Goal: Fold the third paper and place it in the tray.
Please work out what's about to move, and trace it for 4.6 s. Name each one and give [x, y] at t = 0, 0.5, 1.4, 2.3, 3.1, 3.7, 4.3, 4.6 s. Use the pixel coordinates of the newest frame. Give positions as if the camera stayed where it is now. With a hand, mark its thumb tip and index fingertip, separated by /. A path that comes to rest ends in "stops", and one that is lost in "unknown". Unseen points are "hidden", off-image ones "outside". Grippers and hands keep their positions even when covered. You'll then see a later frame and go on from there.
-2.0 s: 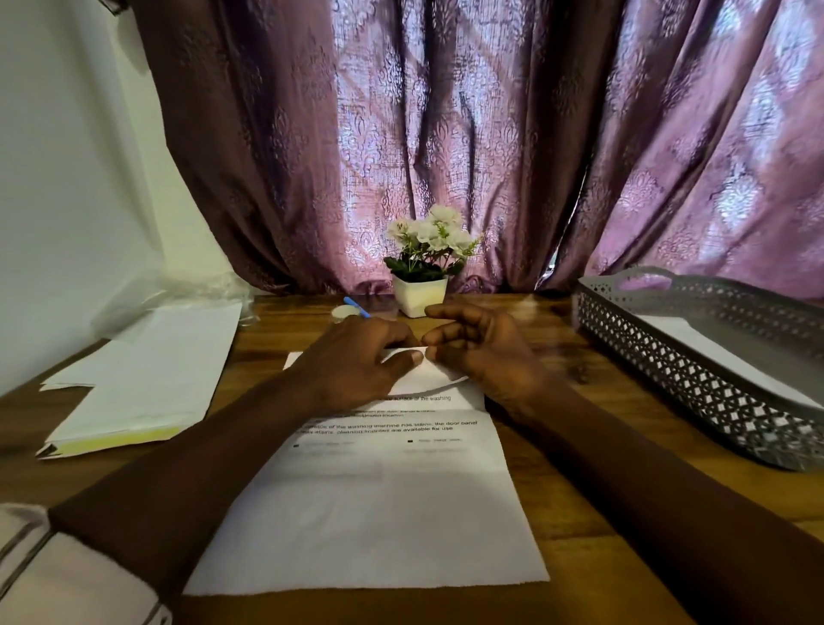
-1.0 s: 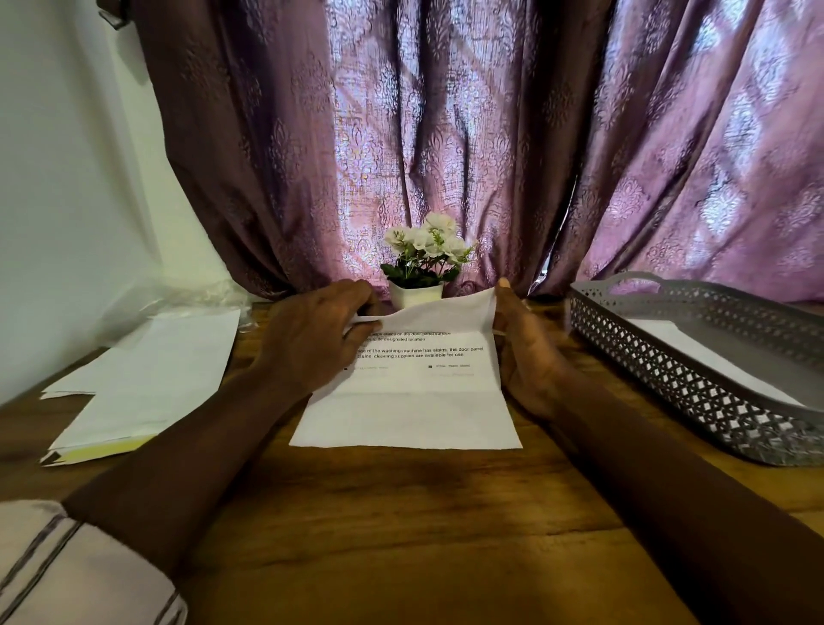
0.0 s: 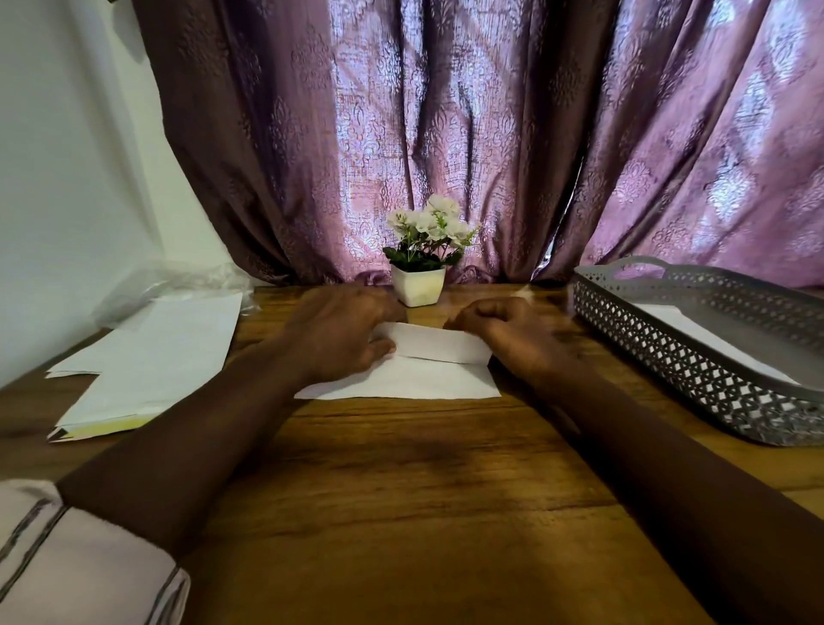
printed white paper sheet: [406, 363] [415, 380] [362, 375] [347, 377] [381, 367] [320, 348] [338, 362] [344, 382]
white envelope with yellow flap strip: [170, 360] [170, 360] [210, 333] [513, 331] [497, 342] [514, 328] [489, 332] [499, 347]
left hand: [398, 342]/[412, 316] [430, 369]/[425, 355] [241, 382]/[207, 356] [490, 383]/[487, 364] [430, 394]/[397, 359] [337, 322]/[320, 324] [359, 344]/[362, 337] [379, 348]/[343, 356]
right hand: [454, 314]/[446, 328] [434, 368]/[423, 371] [393, 378]/[390, 356] [511, 336]/[552, 265] [422, 371]/[433, 334] [443, 347]/[445, 323] [420, 347]/[431, 340] [424, 348]/[414, 345]

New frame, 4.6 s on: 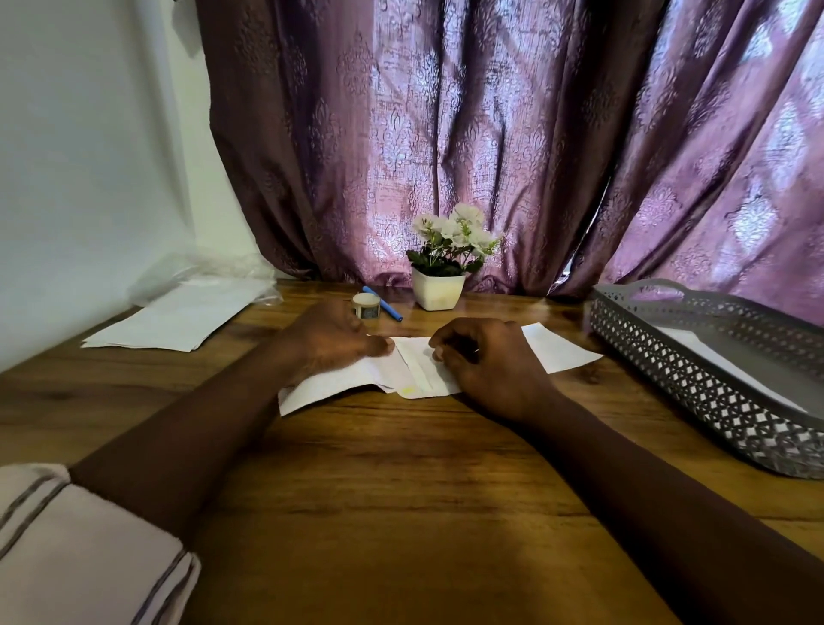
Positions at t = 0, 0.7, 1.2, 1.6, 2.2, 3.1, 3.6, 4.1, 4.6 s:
printed white paper sheet: [360, 374] [369, 370] [383, 369] [380, 367] [387, 368] hidden hidden hidden hidden
white envelope with yellow flap strip: [515, 353] [525, 362] [521, 359] [512, 363] [499, 364] [464, 367] [455, 369] [443, 372] [446, 375]
left hand: [396, 344]/[361, 349] [351, 364]/[360, 342] [369, 363]/[373, 341] [367, 364]/[369, 333] [404, 352]/[393, 339] [383, 362]/[379, 321] [388, 357]/[377, 320] [317, 339]/[314, 348] [347, 364]/[352, 340]
right hand: [440, 348]/[431, 345] [432, 359]/[423, 347] [417, 364]/[428, 335] [414, 368]/[428, 341] [400, 372]/[409, 342] [409, 355]/[413, 346] [405, 365]/[410, 347] [402, 378]/[399, 346] [402, 380]/[399, 347]

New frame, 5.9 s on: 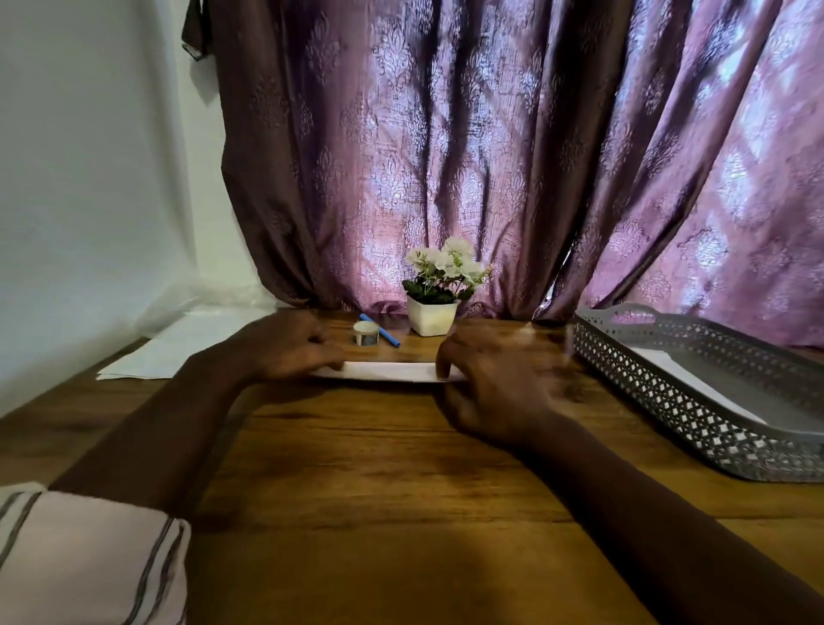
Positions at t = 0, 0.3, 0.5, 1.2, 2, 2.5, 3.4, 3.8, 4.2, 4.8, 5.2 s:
white envelope with yellow flap strip: [397, 371] [401, 384] [407, 383] [412, 388] [402, 389] stops
small roll of stamps: [366, 334] [366, 334] [366, 334] [366, 334] [381, 317] [444, 350] [449, 345] [427, 344] stops
single postage stamp: hidden hidden hidden hidden hidden hidden [415, 365] [419, 369] [437, 370] [473, 360] [471, 371]
left hand: [351, 363]/[324, 372] [423, 375]/[420, 376] [416, 388]/[407, 361] [404, 395]/[359, 365] [387, 330]/[386, 300] [452, 367]/[453, 328] [409, 356]/[412, 361] [409, 356]/[414, 362] [430, 360]/[428, 356] [435, 362]/[444, 349] [445, 383]/[452, 371]
right hand: [444, 393]/[442, 375] [410, 398]/[413, 379] [413, 401]/[423, 365] [405, 389]/[406, 363] [411, 371]/[414, 336] [447, 339]/[433, 348] [456, 335]/[442, 339] [428, 341]/[442, 328] [463, 357]/[455, 363] [484, 358]/[472, 354] [477, 366]/[470, 360]

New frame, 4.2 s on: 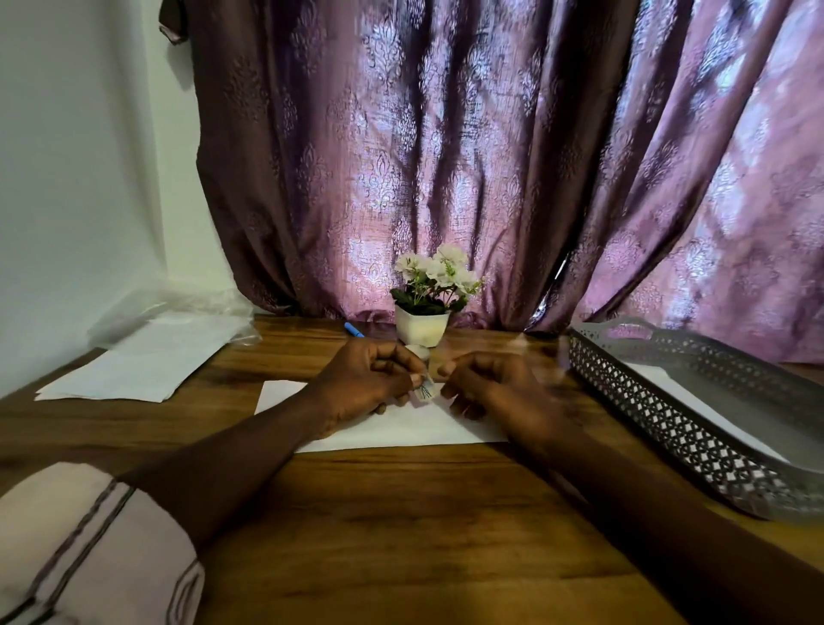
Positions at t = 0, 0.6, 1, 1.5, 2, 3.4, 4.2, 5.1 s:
single postage stamp: [426, 389] [465, 379] [462, 389] [460, 389] [458, 390] [464, 397] [464, 395] [471, 392]
left hand: [419, 379]/[416, 374] [424, 381]/[434, 367] [435, 404]/[443, 391] [434, 403]/[444, 396] [433, 405]/[443, 399] [435, 406]/[439, 397] [435, 407]/[440, 400] [466, 392]/[461, 391]
right hand: [455, 376]/[446, 382] [478, 376]/[464, 372] [469, 383]/[461, 377] [458, 386]/[458, 381] [458, 386]/[458, 388] [476, 407]/[453, 382] [465, 404]/[456, 383] [473, 407]/[468, 360]

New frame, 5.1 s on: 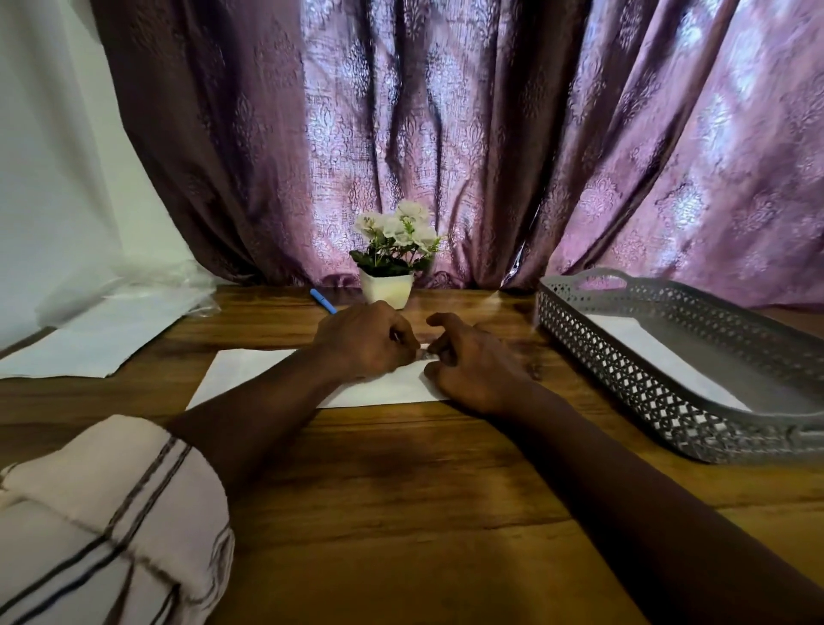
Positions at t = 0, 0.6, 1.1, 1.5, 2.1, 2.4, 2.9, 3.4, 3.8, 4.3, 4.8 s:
white envelope with yellow flap strip: [335, 380] [335, 380] [335, 380] [335, 380] [356, 388] [397, 362] [642, 281] [673, 360] [669, 357] stops
single postage stamp: [427, 352] [427, 350] [426, 350] [427, 351] [448, 355] [513, 324] [797, 260] hidden hidden hidden hidden
blue pen: [326, 303] [326, 303] [326, 303] [326, 303] [326, 303] [326, 303] [326, 303] [326, 303] [326, 303] [332, 311] [345, 315]
left hand: [423, 352]/[419, 351] [420, 344]/[419, 342] [412, 343]/[426, 330] [412, 347]/[424, 333] [393, 347]/[365, 318] [437, 327]/[431, 279] [507, 427]/[527, 376] [503, 428]/[495, 401] [468, 378]/[454, 367] [353, 325]/[326, 291] [333, 319]/[319, 299]
right hand: [426, 366]/[426, 320] [436, 346]/[423, 345] [443, 352]/[434, 343] [441, 356]/[436, 349] [452, 329]/[469, 288] [502, 326]/[498, 337] [787, 262]/[802, 264] [781, 379]/[785, 374] [526, 323]/[532, 327] [348, 330]/[381, 323] [364, 319]/[389, 310]

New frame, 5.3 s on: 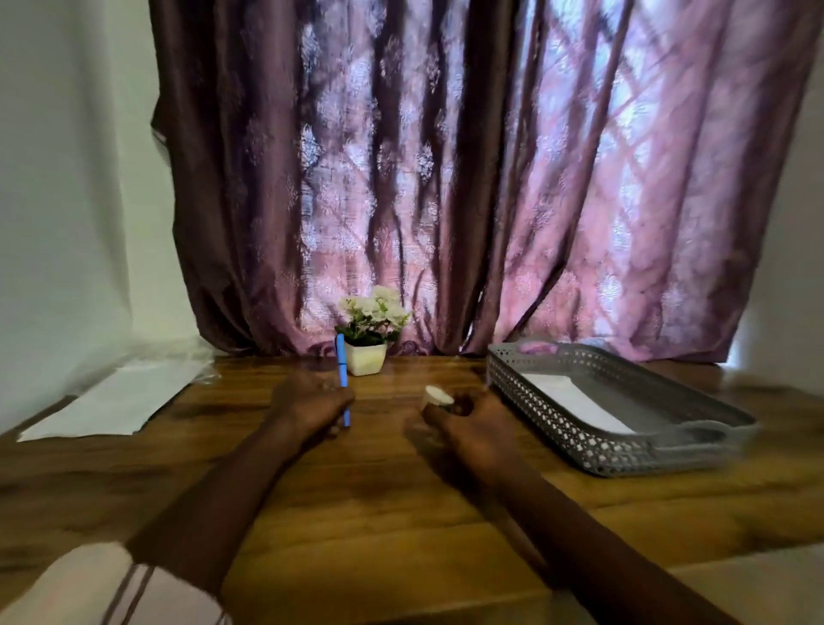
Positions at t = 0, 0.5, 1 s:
small roll of stamps: [439, 401] [564, 448] [559, 453]
blue pen: [342, 379] [504, 453] [521, 461]
left hand: [352, 396]/[344, 411] [526, 452]/[504, 439] [524, 461]/[521, 469]
right hand: [426, 409]/[437, 403] [543, 454]/[562, 452] [549, 455]/[564, 457]

